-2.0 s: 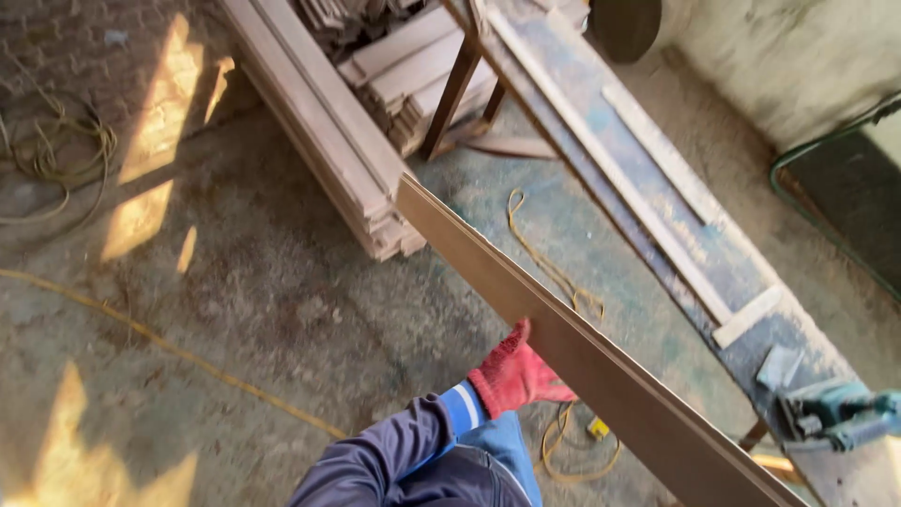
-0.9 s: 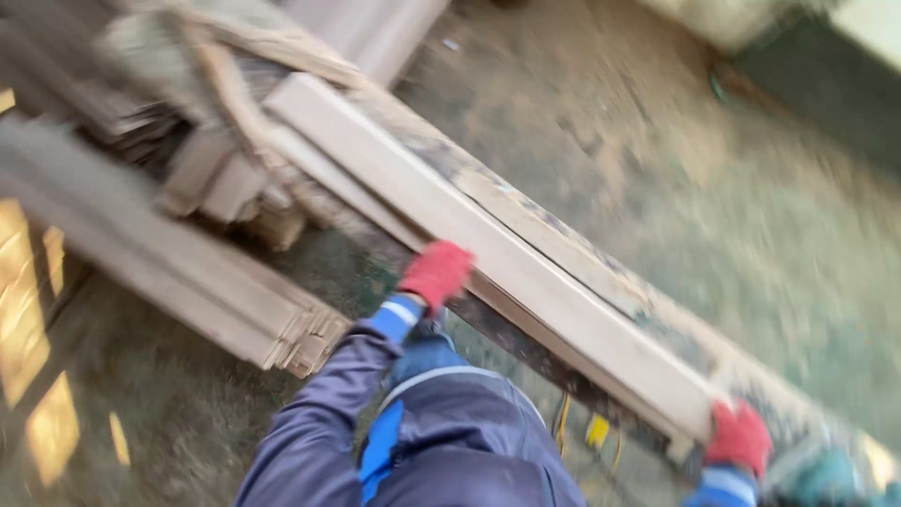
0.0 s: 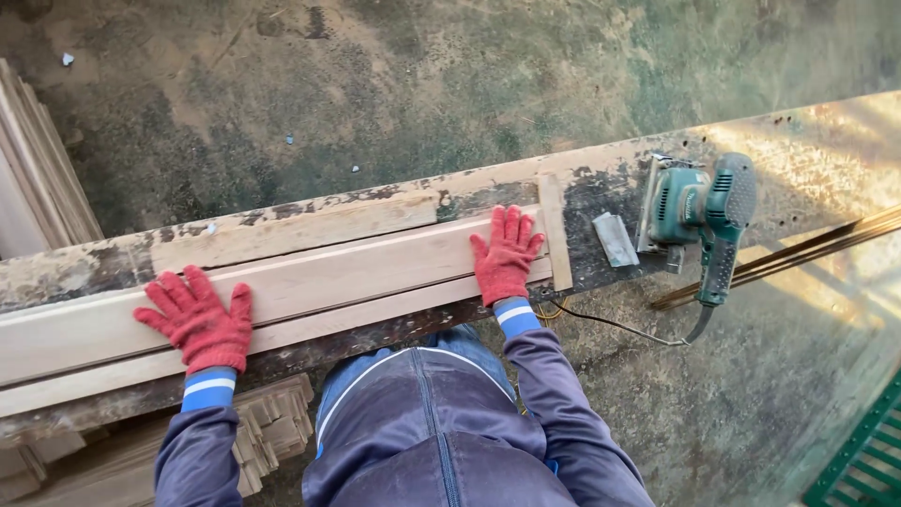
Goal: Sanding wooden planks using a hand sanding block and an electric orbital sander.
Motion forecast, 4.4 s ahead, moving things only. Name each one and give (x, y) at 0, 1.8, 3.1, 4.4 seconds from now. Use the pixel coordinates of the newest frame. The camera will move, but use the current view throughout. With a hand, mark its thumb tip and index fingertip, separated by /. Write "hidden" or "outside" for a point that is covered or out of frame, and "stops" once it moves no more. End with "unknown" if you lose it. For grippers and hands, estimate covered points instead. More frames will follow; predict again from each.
pale grooved wooden plank: (268, 293) (174, 308) stops
teal electric orbital sander: (700, 206) (430, 315) (33, 339) outside
left hand: (246, 287)/(185, 262) (291, 458)/(306, 410) (40, 346)/(97, 315) outside
right hand: (471, 237)/(501, 207) (458, 379)/(466, 387) (71, 361)/(104, 325) outside

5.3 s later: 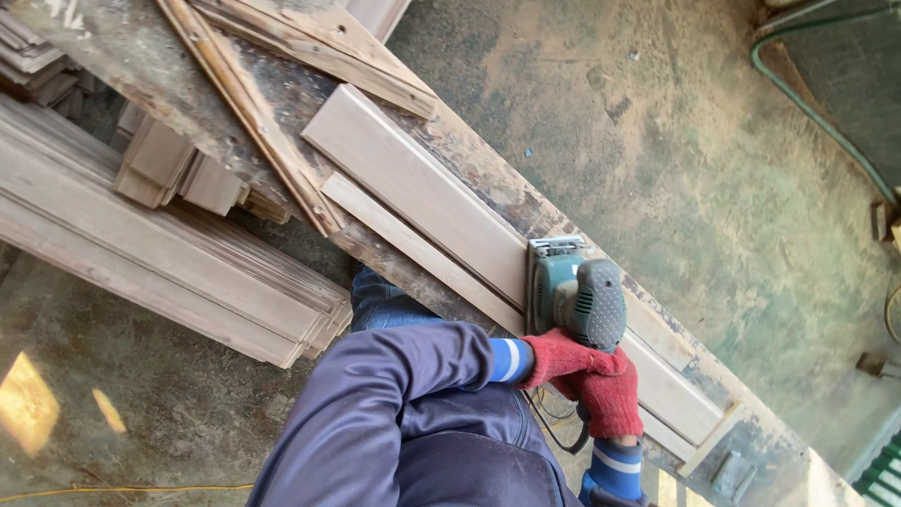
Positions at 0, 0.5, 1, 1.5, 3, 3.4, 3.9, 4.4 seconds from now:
teal electric orbital sander: (577, 296) (573, 298) (441, 188) (327, 109) (606, 329) (549, 274) (399, 150) (300, 98)
left hand: (615, 368)/(601, 361) (611, 368)/(606, 366) (501, 242)/(494, 239) (385, 154)/(397, 159) (636, 400)/(619, 389) (586, 342)/(583, 340) (452, 204)/(453, 201) (375, 152)/(389, 147)
right hand: (578, 361)/(585, 350) (572, 370)/(583, 362) (463, 240)/(480, 242) (358, 168)/(385, 165) (600, 390)/(605, 384) (554, 342)/(565, 333) (426, 202)/(445, 209) (332, 149)/(361, 151)

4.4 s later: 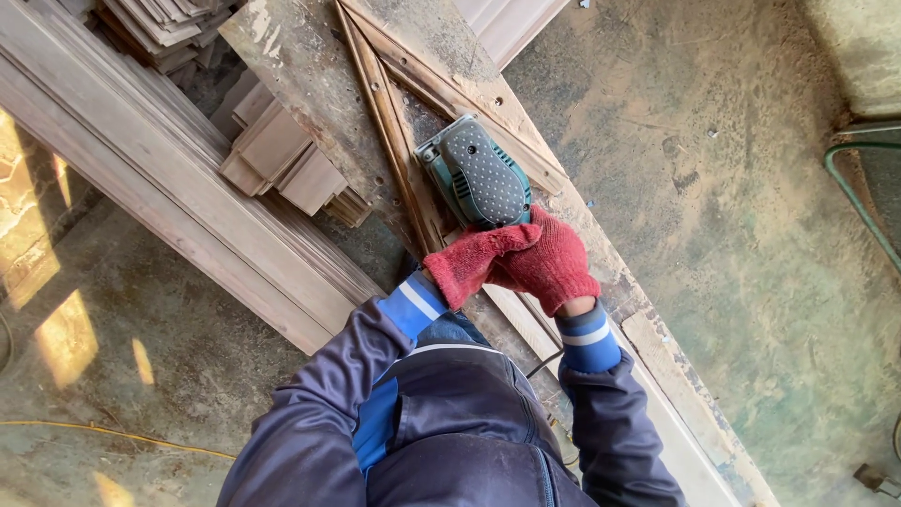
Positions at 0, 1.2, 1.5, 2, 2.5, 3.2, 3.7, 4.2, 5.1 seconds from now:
teal electric orbital sander: (476, 173) (512, 162) (477, 184) (561, 262) (653, 392) (668, 431) (569, 316) (487, 200) (518, 228)
left hand: (537, 240)/(538, 229) (566, 227)/(559, 218) (537, 246)/(533, 235) (609, 330)/(595, 308) (694, 457)/(672, 426) outside/(699, 503) (620, 365)/(597, 345) (542, 249)/(528, 234) (576, 284)/(563, 271)
right hand: (497, 228)/(514, 228) (520, 224)/(542, 221) (509, 240)/(516, 235) (580, 319)/(584, 313) (664, 452)/(666, 449) (676, 485)/(677, 478) (589, 374)/(601, 363) (516, 257)/(533, 248) (523, 287)/(548, 274)

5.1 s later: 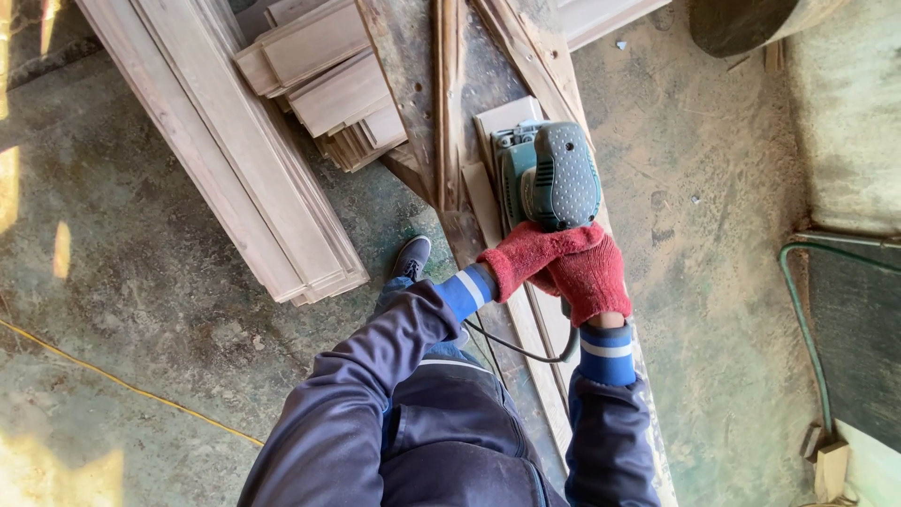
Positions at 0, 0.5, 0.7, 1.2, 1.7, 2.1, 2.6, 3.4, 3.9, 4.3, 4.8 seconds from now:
pale grooved wooden plank: (569, 300) (569, 300) (569, 300) (569, 300) (552, 326) (544, 314) (536, 316) (527, 319) (535, 321) (549, 331) (535, 313)
teal electric orbital sander: (550, 177) (591, 322) (611, 386) (653, 504) (644, 490) (629, 395) (621, 413) outside (634, 461) (613, 367) (613, 407)
left hand: (599, 237)/(578, 237) (638, 389)/(605, 370) (649, 460)/(614, 430) outside (565, 266)/(557, 223) (551, 243)/(552, 202) (545, 232)/(562, 199) (536, 224)/(554, 190) (541, 228)/(548, 191) (551, 234)/(557, 196) (538, 222)/(561, 194)
right hand: (539, 237)/(561, 237) (588, 375)/(593, 373) (599, 446)/(604, 440) outside outside (606, 441)/(614, 444) (602, 465)/(618, 450) outside (613, 503)/outside (596, 421)/(609, 417) (597, 468)/(610, 456)

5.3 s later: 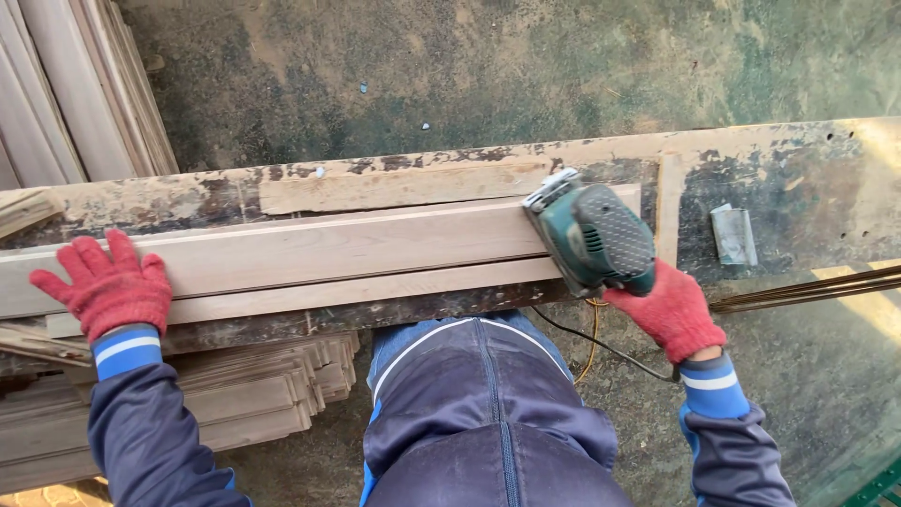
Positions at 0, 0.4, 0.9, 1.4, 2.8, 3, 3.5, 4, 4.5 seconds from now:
pale grooved wooden plank: (315, 251) (338, 247) (348, 247) (348, 249) (350, 251) (348, 250) (333, 251) (307, 258) (296, 255)
teal electric orbital sander: (591, 237) (636, 217) (489, 249) (593, 217) (577, 226) (644, 215) (637, 218) (486, 228) (301, 258)
left hand: (152, 260)/(107, 232) (336, 208)/(277, 192) (339, 205)/(284, 189) (329, 206)/(279, 188) (330, 207)/(281, 188) (329, 208)/(282, 188) (333, 208)/(280, 187) (200, 275)/(148, 272) (117, 327)/(69, 325)
right hand: (606, 296)/(636, 278) (642, 275)/(676, 267) (532, 295)/(538, 267) (612, 276)/(637, 252) (603, 286)/(623, 250) (655, 275)/(686, 258) (661, 276)/(682, 255) (518, 280)/(548, 251) (332, 302)/(362, 265)

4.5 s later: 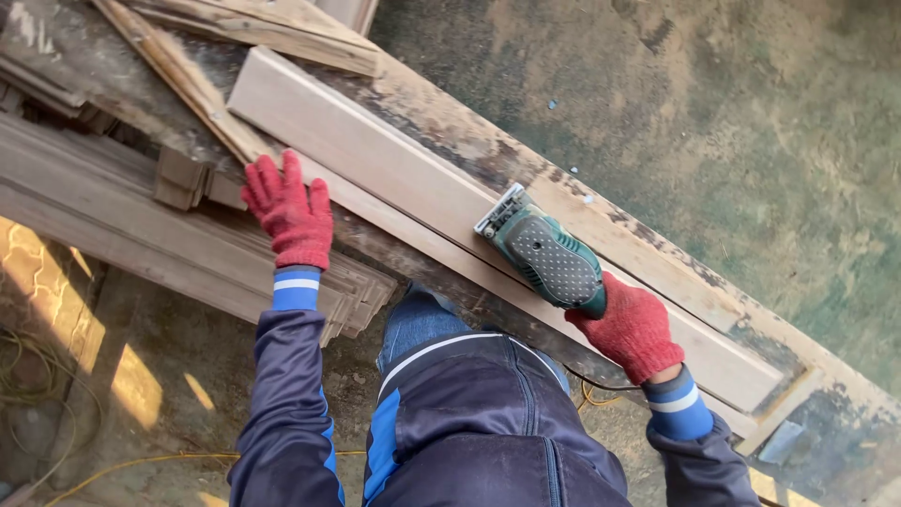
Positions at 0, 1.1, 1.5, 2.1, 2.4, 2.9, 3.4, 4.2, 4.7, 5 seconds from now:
pale grooved wooden plank: (504, 232) (493, 227) (508, 232) (527, 241) (537, 245) (547, 255) (545, 255) (564, 264) (550, 255) (540, 250)
teal electric orbital sander: (542, 252) (430, 189) (525, 250) (600, 290) (651, 326) (734, 391) (794, 448) (831, 465) (834, 457) (834, 457)
folded gray sandpaper: (783, 442) (783, 442) (783, 442) (783, 442) (783, 442) (783, 442) (783, 442) (783, 442) (796, 438) (662, 325)
left hand: (324, 184)/(290, 155) (278, 152)/(261, 112) (275, 146)/(258, 111) (564, 218)/(548, 170) (570, 225)/(558, 178) (553, 212)/(556, 170) (551, 213)/(557, 172) (565, 220)/(560, 178) (546, 208)/(553, 167) (514, 191)/(507, 137)
right hand: (556, 310)/(587, 293) (426, 237)/(458, 222) (532, 309)/(565, 296) (637, 356)/(666, 357) (704, 392)/(728, 399) (787, 463)/(804, 469) outside outside (832, 441)/(831, 443) (657, 320)/(703, 322)

